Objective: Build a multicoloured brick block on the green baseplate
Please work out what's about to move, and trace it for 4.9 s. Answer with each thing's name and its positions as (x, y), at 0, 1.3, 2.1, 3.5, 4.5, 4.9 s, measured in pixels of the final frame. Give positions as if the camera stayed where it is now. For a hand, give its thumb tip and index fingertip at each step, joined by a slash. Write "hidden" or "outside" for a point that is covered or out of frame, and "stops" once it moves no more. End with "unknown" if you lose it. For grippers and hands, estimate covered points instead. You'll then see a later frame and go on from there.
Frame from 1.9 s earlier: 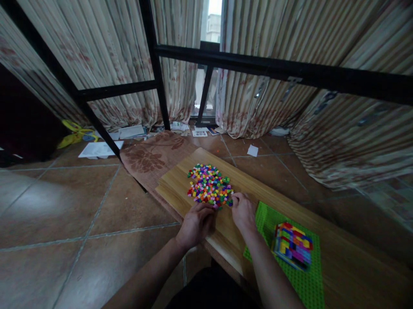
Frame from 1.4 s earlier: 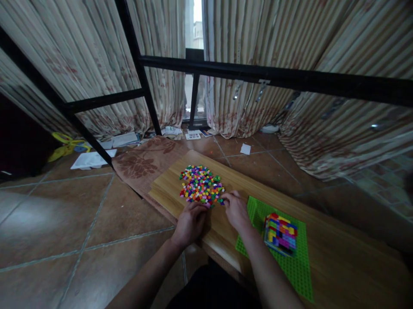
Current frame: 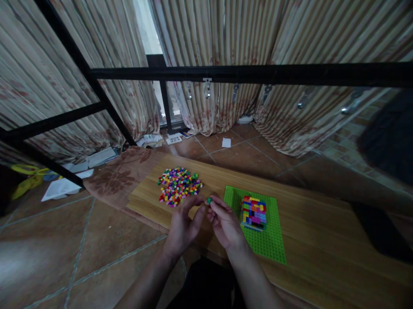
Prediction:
small dark green brick: (209, 201) (252, 199) (245, 200) hidden hidden hidden
left hand: (205, 209)/(205, 200) (249, 200)/(252, 201) (242, 200)/(244, 201) (261, 208)/(261, 207) (258, 210)/(264, 205) (260, 211)/(266, 205)
right hand: (212, 204)/(213, 199) (289, 223)/(286, 219) (286, 217)/(283, 214) (282, 214)/(278, 212) (283, 218)/(279, 216) (283, 219)/(280, 217)

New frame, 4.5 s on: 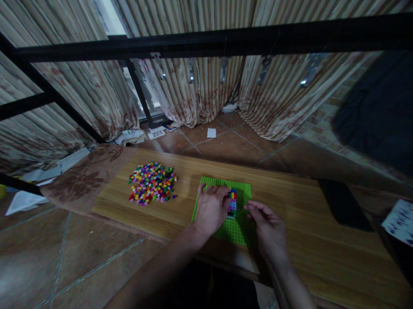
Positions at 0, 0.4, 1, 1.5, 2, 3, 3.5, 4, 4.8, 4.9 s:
left hand: (227, 199)/(233, 194) (229, 200)/(234, 194) (230, 198)/(235, 195) (232, 199)/(234, 199) (232, 200)/(234, 202) (132, 205)/(128, 194) (135, 196)/(133, 185) stops
right hand: (249, 205)/(248, 203) (250, 205)/(249, 204) (250, 207)/(249, 204) (240, 202)/(235, 197) (240, 203)/(233, 198) (171, 230)/(166, 223) (167, 198)/(165, 196) (174, 183)/(173, 183) (166, 183)/(167, 183) (165, 182)/(166, 182)

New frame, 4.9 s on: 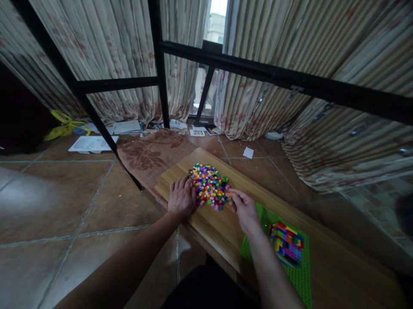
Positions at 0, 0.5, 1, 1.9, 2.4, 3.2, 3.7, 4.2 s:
small orange brick: (228, 194) (264, 241) (319, 250) (310, 241) (315, 242) (291, 229) (291, 234) (291, 238)
left hand: (195, 189)/(194, 179) (196, 188)/(195, 178) (197, 187)/(194, 176) (193, 186)/(188, 174) (257, 231)/(261, 217) (287, 242)/(292, 232) (290, 245)/(292, 234) (291, 246)/(292, 233)
right hand: (232, 193)/(227, 190) (268, 245)/(262, 234) (322, 253)/(317, 246) (316, 245)/(306, 237) (321, 248)/(312, 241) (298, 236)/(288, 232) (307, 239)/(298, 231) (300, 245)/(294, 234)

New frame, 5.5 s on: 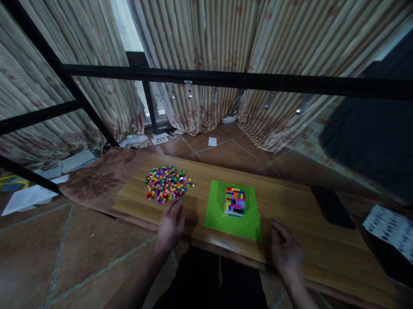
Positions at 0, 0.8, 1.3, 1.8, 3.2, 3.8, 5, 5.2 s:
left hand: (183, 211)/(185, 203) (179, 234)/(180, 222) (193, 251)/(195, 239) (180, 239)/(184, 227) (156, 203)/(161, 204) stops
right hand: (275, 230)/(271, 223) (277, 240)/(268, 227) (275, 241)/(266, 229) (273, 242)/(266, 230) (185, 202)/(185, 199) (176, 202)/(174, 197) (173, 196)/(173, 197) (174, 194)/(173, 193)

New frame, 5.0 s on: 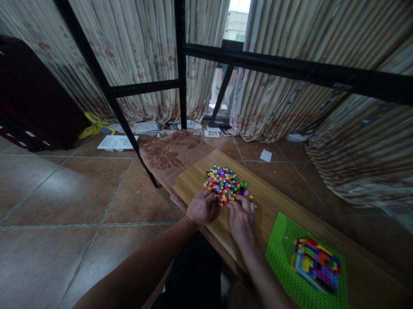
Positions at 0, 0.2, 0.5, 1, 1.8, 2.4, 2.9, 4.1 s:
right hand: (232, 204)/(229, 204) (235, 204)/(231, 201) (247, 205)/(242, 201) (248, 193)/(246, 190) (242, 184)/(241, 179) (242, 186)/(240, 183) (232, 174)/(229, 171) (234, 195)/(228, 196)

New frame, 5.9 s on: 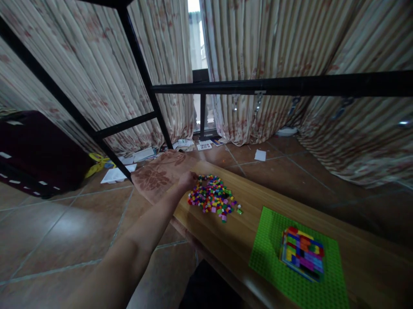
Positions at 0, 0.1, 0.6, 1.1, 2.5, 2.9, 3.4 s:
small reddish brick: hidden hidden (202, 180) (236, 198) (299, 234) (297, 228) (293, 226)
left hand: (200, 177)/(197, 174) (199, 179)/(197, 177) (199, 185)/(202, 184) (236, 198)/(234, 196) (295, 235)/(305, 239) (293, 230)/(295, 228) (289, 227)/(294, 231)

